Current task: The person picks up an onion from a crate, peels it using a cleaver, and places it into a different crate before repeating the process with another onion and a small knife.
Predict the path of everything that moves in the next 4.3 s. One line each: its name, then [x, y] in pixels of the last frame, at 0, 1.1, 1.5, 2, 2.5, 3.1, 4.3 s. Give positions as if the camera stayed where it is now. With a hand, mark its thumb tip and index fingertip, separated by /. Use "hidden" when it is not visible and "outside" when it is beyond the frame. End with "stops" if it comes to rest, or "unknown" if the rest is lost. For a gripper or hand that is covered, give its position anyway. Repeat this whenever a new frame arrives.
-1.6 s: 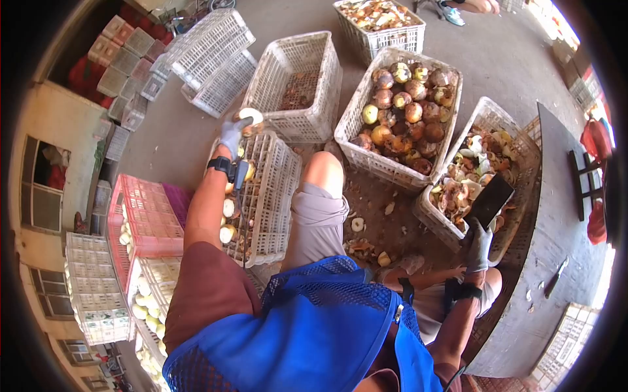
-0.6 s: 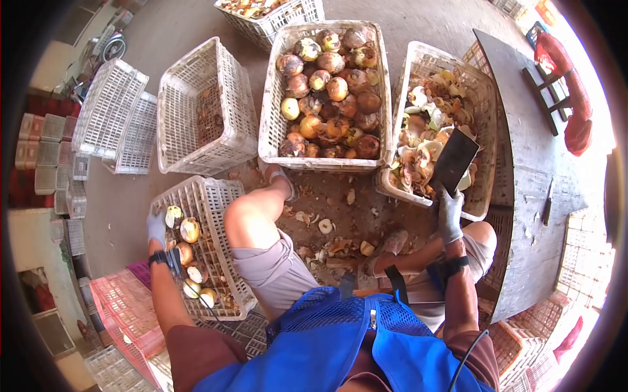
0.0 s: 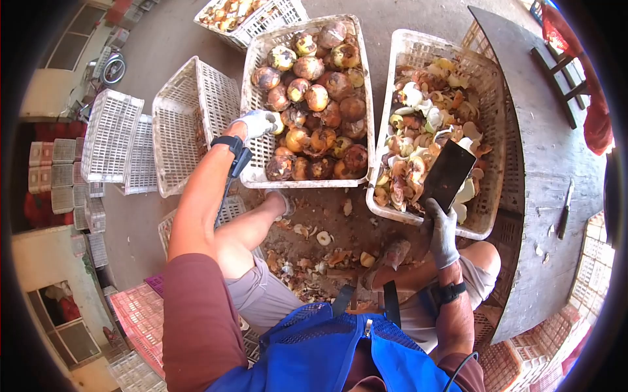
cleaver with wooden handle: [446, 178] [435, 181] [439, 183] [435, 191] [462, 231] [401, 262] [453, 275]
reddish-brown onion: [280, 168] [284, 164] [288, 153] [412, 221] [427, 259] [412, 295] [444, 350]
left hand: [276, 128]/[276, 124] [283, 179]/[292, 157] [292, 166]/[293, 148] [389, 241]/[412, 185] [415, 258]/[405, 202] [393, 286]/[395, 235] [401, 304]/[415, 230]
right hand: [432, 200]/[431, 209] [428, 201]/[428, 205] [430, 202]/[429, 207] [430, 216]/[413, 225] [446, 263]/[465, 241] [427, 280]/[433, 268] [428, 287]/[451, 267]

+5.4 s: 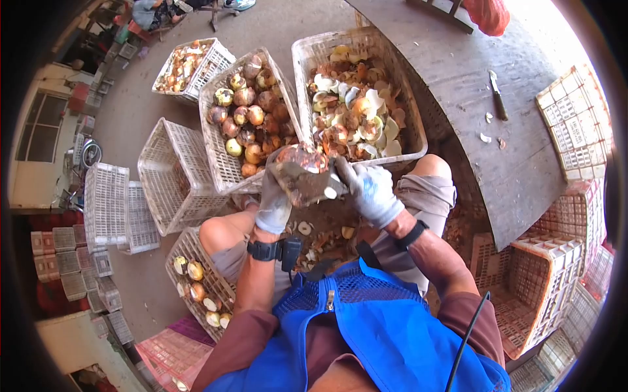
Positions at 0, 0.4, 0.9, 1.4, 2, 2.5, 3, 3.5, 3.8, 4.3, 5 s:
cleaver with wooden handle: [314, 183] [342, 130] [335, 151] [360, 132] [369, 134] [361, 125] [363, 125] [361, 126] [360, 126] [339, 108] [502, 231]
reddish-brown onion: [297, 164] [295, 155] [296, 157] [156, 277] [197, 304] stops
golden-orange onion: [254, 154] [254, 154] [254, 154] [254, 154] [254, 154] [254, 154] [254, 154] [255, 157] [249, 147] [284, 153] [298, 198]
left hand: [296, 175]/[288, 152] [281, 160]/[294, 144] [278, 161]/[300, 147] [167, 273]/[153, 275] [201, 301]/[193, 302] [195, 187]/[191, 180] [255, 153]/[247, 152] [260, 151]/[252, 157] [248, 141]/[248, 146] [261, 151]/[288, 139] [268, 200]/[303, 188]
right hand: [349, 180]/[342, 162] [345, 159]/[345, 144] [324, 183]/[323, 177] [350, 156]/[354, 161] [361, 156]/[361, 155] [349, 150]/[350, 152] [352, 145]/[355, 151] [353, 145]/[353, 153] [351, 146]/[352, 152] [342, 136]/[341, 127] [507, 247]/[512, 233]

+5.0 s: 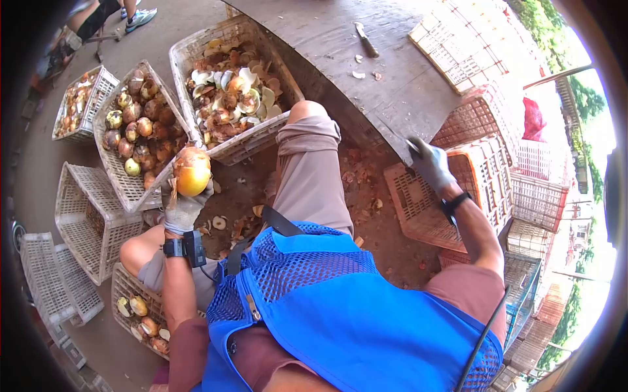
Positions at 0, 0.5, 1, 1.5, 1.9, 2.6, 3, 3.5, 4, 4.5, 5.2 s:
cleaver with wooden handle: [400, 140] outside [190, 97] [184, 158] [196, 166] [214, 97] [214, 90] [205, 177] [203, 162] [206, 131] [237, 67]
golden-orange onion: [191, 171] [214, 164] [177, 159] [176, 153] [175, 153] [182, 141] [187, 132] [174, 146] [191, 147] [193, 158] [184, 135]
left hand: [165, 180]/[195, 163] [191, 174]/[218, 157] [177, 175]/[172, 143] [179, 168]/[180, 148] [166, 163]/[181, 142] [193, 153]/[174, 130] [200, 161]/[164, 122] [168, 166]/[177, 138] [176, 169]/[188, 144] [185, 156]/[185, 138] [161, 155]/[182, 131]
right hand: [412, 152]/[411, 138] outside [200, 126]/[198, 113] [207, 151]/[190, 138] [227, 155]/[210, 141] [221, 122]/[224, 121] [212, 118]/[215, 128] [213, 158]/[202, 137] [225, 161]/[213, 139] [214, 149]/[211, 141] [222, 95]/[224, 98]

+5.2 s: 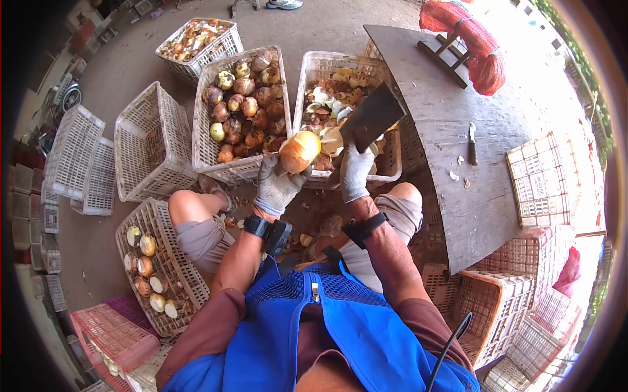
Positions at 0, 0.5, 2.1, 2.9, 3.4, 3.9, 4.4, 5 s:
cleaver with wooden handle: [371, 120] [367, 109] [326, 146] [338, 134] [326, 131] [332, 131] [331, 131] [316, 163]
golden-orange onion: [299, 152] [291, 156] [165, 321] hidden hidden hidden hidden hidden
yellow onion with loose orange skin: hidden hidden hidden [252, 136] [252, 136] [252, 138] [270, 107] [316, 127]
left hand: [270, 156]/[296, 145] [268, 155]/[293, 144] [156, 322]/[157, 323] [207, 137]/[208, 132] [253, 134]/[245, 133] [259, 143]/[250, 136] [267, 110]/[273, 117] [302, 142]/[310, 139]
right hand: [346, 137]/[344, 139] [360, 130]/[364, 123] [324, 168]/[327, 178] [335, 145]/[333, 152] [324, 144]/[326, 150] [328, 143]/[330, 148] [325, 146]/[328, 151] [329, 168]/[335, 146]

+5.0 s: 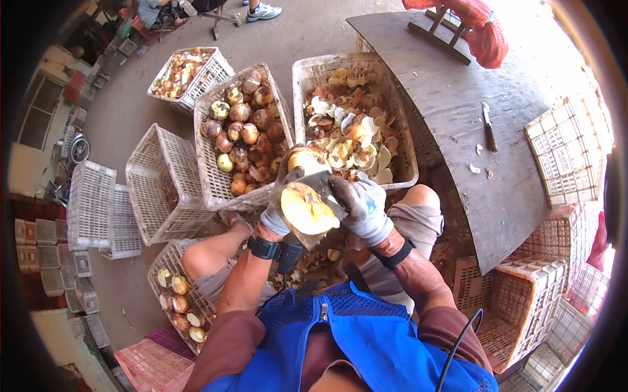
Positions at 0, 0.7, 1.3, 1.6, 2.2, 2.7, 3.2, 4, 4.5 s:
cleaver with wooden handle: [316, 201] [313, 186] [348, 134] [346, 164] [317, 209] [314, 237] [331, 189] [329, 190] [340, 154]
yellow onion with loose orange skin: [306, 165] [311, 200] [309, 191] [319, 190] [307, 188] [300, 193] [309, 206] [305, 187] [299, 184]
left hand: [299, 178]/[309, 170] [296, 189]/[302, 172] [293, 191]/[305, 169] [311, 190]/[311, 164] [274, 181]/[307, 175] [269, 189]/[297, 179] [293, 195]/[313, 182] [281, 180]/[300, 169] [287, 178]/[297, 172]
right hand: [332, 202]/[333, 180] [326, 203]/[326, 174] [361, 161]/[366, 143] [339, 181]/[330, 192] [322, 211]/[327, 182] [334, 225]/[331, 204] [350, 192]/[350, 186] [331, 212]/[332, 196] [347, 188]/[345, 178]

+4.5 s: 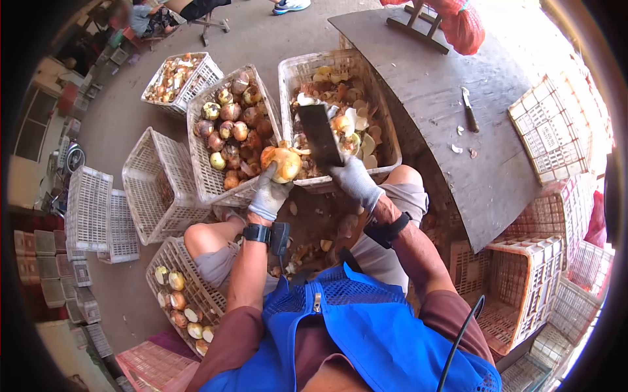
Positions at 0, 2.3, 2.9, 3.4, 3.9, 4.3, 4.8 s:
cleaver with wooden handle: [321, 137] [480, 184] stops
small knife with dark handle: [469, 110] [374, 138] [289, 212] [282, 189] [297, 173] [292, 200] [302, 189]
yellow onion with loose orange skin: [283, 164] [296, 179] [278, 189] [274, 184] [281, 181] stops
left hand: [273, 163]/[282, 158] [280, 179]/[294, 167] [266, 194]/[276, 180] [267, 188]/[269, 175] [269, 184]/[278, 172] [267, 187]/[283, 173] [266, 188]/[279, 172]
right hand: [329, 168]/[327, 160] [372, 157]/[368, 141] [323, 214]/[300, 187] [303, 196]/[291, 167] [301, 185]/[298, 172] [314, 206]/[306, 166] [310, 198]/[304, 170]

